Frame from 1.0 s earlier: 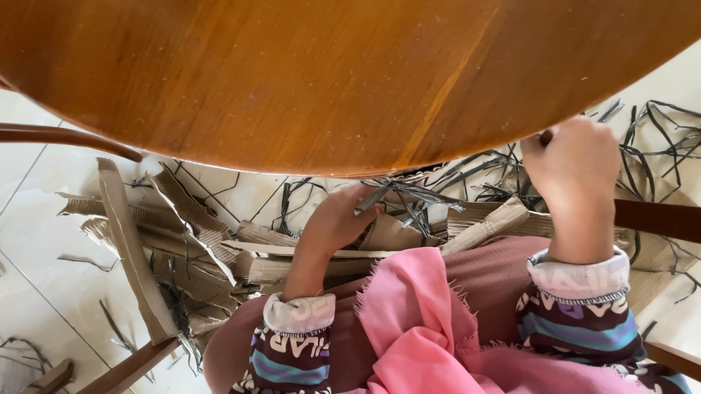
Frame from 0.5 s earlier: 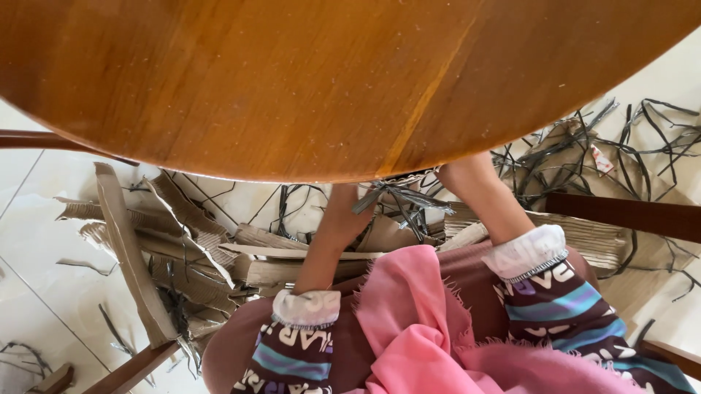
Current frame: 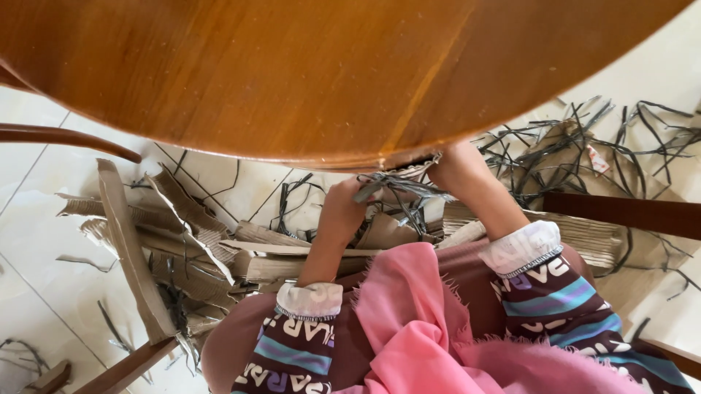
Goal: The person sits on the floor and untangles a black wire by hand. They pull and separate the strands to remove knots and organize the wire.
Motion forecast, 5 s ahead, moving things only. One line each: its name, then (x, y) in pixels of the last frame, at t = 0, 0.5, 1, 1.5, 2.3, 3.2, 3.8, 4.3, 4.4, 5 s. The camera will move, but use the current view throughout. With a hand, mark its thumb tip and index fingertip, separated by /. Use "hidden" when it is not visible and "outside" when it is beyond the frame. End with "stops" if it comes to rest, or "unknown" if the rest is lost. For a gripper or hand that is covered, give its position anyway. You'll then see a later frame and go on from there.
black knotted wire: (396, 186) (404, 202) (402, 197) (402, 200) (397, 191) (398, 191) (397, 186) (403, 187) (403, 187) (396, 187)
left hand: (374, 194)/(374, 186) (386, 216)/(385, 194) (389, 215)/(385, 210) (394, 214)/(407, 205) (389, 206)/(394, 206) (386, 204)/(385, 222) (361, 176)/(371, 190) (365, 171)/(375, 181) (365, 172)/(373, 182) (366, 171)/(374, 188)
right hand: (429, 157)/(430, 158) (421, 175)/(418, 179) (424, 209)/(421, 205) (409, 216)/(412, 212) (405, 209)/(404, 205) (394, 214)/(385, 209) (409, 207)/(405, 205) (418, 206)/(415, 207) (415, 212)/(408, 211) (409, 208)/(408, 207)

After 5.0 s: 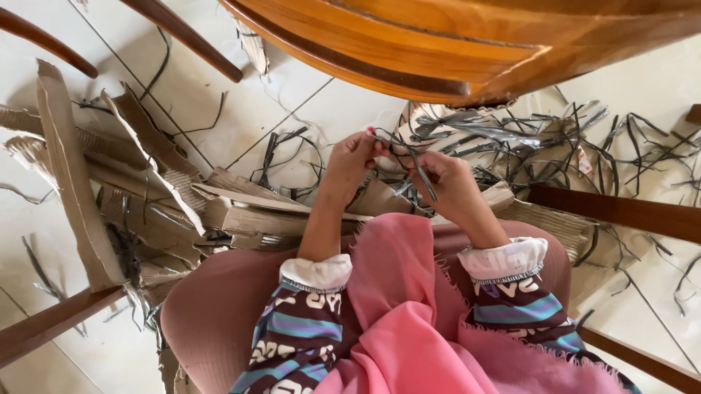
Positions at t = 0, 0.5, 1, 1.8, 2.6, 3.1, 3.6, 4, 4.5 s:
left hand: (373, 129)/(378, 149) (393, 163)/(398, 158) (389, 156)/(396, 161) (387, 148)/(388, 146) (385, 164)/(373, 122) (391, 164)/(368, 131) (387, 161)/(365, 138) (383, 153)/(367, 139) (383, 250)/(383, 229)
right hand: (413, 174)/(412, 173) (395, 176)/(391, 172) (399, 159)/(393, 161) (400, 162)/(390, 160) (399, 163)/(388, 155) (401, 164)/(396, 164) (410, 172)/(412, 169) (418, 173)/(434, 171) (400, 231)/(401, 217)

